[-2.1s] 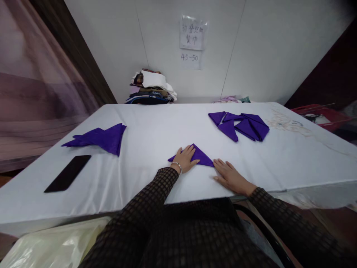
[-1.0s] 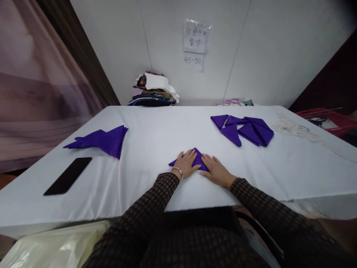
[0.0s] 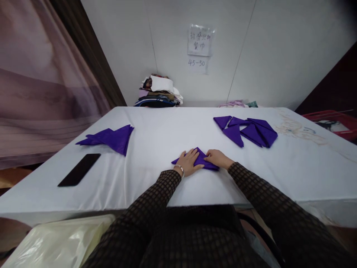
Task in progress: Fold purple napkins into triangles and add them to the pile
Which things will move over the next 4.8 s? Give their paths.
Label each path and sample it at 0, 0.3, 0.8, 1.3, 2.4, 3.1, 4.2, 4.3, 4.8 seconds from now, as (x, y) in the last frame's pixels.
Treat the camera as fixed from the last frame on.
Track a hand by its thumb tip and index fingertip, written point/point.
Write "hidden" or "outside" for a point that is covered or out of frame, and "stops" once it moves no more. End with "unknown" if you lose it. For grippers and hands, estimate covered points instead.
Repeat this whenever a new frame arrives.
purple napkin folded into a triangle: (200, 159) (200, 160) (202, 159) (204, 158) (201, 170) (201, 170) (203, 169) (203, 168) (196, 168)
left hand: (203, 165)/(200, 153) (205, 171)/(200, 153) (200, 167)/(201, 154) (193, 161)/(198, 154) (205, 154)/(204, 152) (208, 151)/(204, 152) (200, 162)/(200, 157) (197, 163)/(199, 159) (201, 158)/(202, 153)
right hand: (204, 158)/(206, 157) (206, 162)/(207, 159) (211, 160)/(207, 159) (215, 165)/(208, 156) (208, 151)/(205, 155) (210, 149)/(208, 155) (209, 149)/(210, 150) (210, 149)/(211, 150) (209, 154)/(208, 148)

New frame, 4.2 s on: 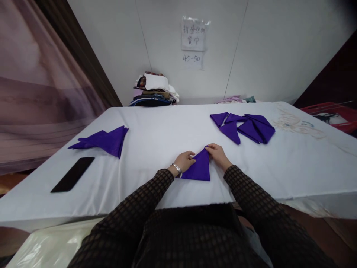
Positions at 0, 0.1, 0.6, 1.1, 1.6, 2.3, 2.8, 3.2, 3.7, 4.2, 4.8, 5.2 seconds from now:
purple napkin folded into a triangle: (200, 168) (199, 168) (192, 168) (191, 170) (191, 170) (192, 169) (191, 165) (191, 165) (193, 166) (193, 166) (195, 165) (198, 161)
left hand: (196, 161)/(196, 156) (193, 163)/(195, 158) (196, 157)/(197, 152) (204, 156)/(205, 152) (203, 155)/(205, 153) (197, 155)/(199, 157) (169, 156)/(171, 157) (165, 163)/(169, 155) (166, 164)/(171, 158) (168, 164)/(172, 164) (193, 166)/(193, 157) unknown
right hand: (205, 148)/(206, 149) (205, 148)/(207, 149) (204, 153)/(203, 147) (205, 154)/(203, 147) (204, 154)/(203, 148) (206, 153)/(204, 149) (207, 155)/(205, 151) (207, 155)/(205, 151) (207, 154)/(205, 151) (208, 154)/(205, 150) (208, 152)/(204, 148) (169, 167)/(171, 156)

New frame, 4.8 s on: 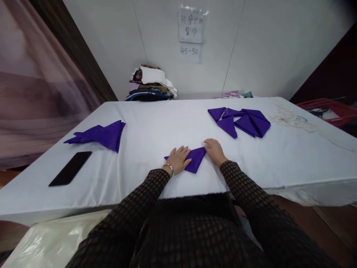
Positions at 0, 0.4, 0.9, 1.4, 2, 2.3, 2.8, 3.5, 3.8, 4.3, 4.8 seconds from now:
purple napkin folded into a triangle: (193, 159) (196, 154) (193, 161) (186, 161) (188, 161) (186, 160) (188, 160) (186, 159) (189, 160) stops
right hand: (206, 146)/(202, 142) (168, 160)/(169, 150) (191, 152)/(194, 144) (191, 153)/(194, 143) unknown

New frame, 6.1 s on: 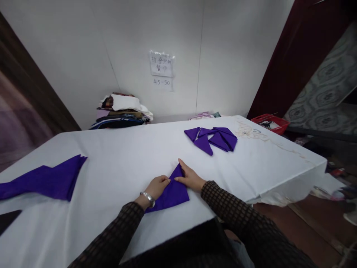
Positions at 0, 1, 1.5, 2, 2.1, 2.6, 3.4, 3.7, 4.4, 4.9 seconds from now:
purple napkin folded into a triangle: (173, 192) (180, 182) (182, 179) (181, 181) (182, 180) (181, 176) (173, 165) (173, 164) (177, 170) (174, 167)
left hand: (171, 180)/(169, 185) (181, 167)/(181, 170) (183, 165)/(181, 170) (183, 166)/(181, 171) (183, 166)/(181, 171) (182, 166)/(181, 169) (170, 158)/(169, 159) (171, 157)/(170, 158) (175, 160)/(175, 161) (173, 158)/(173, 159)
right hand: (175, 180)/(178, 159) (183, 164)/(183, 155) (184, 161)/(184, 155) (182, 157)/(182, 153) (182, 156)/(182, 152) (181, 155)/(181, 151) (180, 157)/(179, 153) (179, 159)/(177, 155) (179, 162)/(176, 156) (180, 162)/(176, 153)

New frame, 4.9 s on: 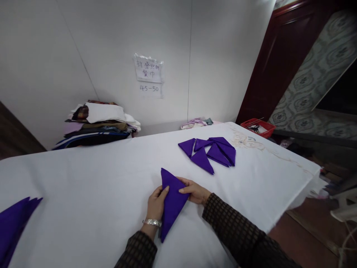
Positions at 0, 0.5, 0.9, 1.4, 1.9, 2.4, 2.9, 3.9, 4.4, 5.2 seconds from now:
purple napkin folded into a triangle: (172, 199) (168, 195) (171, 192) (182, 185) (198, 160) (207, 136) (201, 132) (203, 136) stops
left hand: (170, 187)/(169, 186) (165, 186)/(164, 186) (164, 186)/(163, 184) (176, 183)/(173, 179) (191, 161)/(188, 161) (198, 171)/(197, 171) (199, 176)/(200, 177) stops
right hand: (180, 194)/(173, 179) (180, 188)/(175, 175) (176, 191)/(172, 180) (185, 186)/(181, 174) (202, 162)/(198, 153) (209, 138)/(206, 130) (202, 132)/(198, 128) (205, 135)/(201, 129) (199, 138)/(197, 136) (196, 137)/(196, 138)

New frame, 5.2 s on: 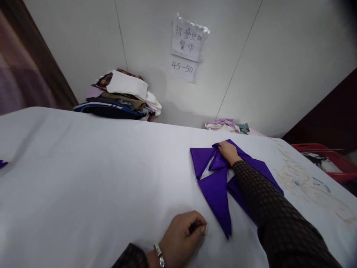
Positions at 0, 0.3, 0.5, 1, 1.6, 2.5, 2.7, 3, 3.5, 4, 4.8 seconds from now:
left hand: (202, 229)/(205, 233) (201, 229)/(205, 233) (201, 228)/(204, 233) (202, 228)/(204, 232) (202, 227)/(204, 232) (202, 224)/(204, 227) (201, 225)/(205, 228) (176, 262)/(185, 253) outside outside outside
right hand: (219, 146)/(219, 147) (217, 147)/(217, 147) (221, 147)/(216, 145) (222, 147)/(216, 142) (233, 145)/(234, 143) (209, 174)/(206, 164) (201, 221)/(195, 202) outside/(189, 254) outside outside outside

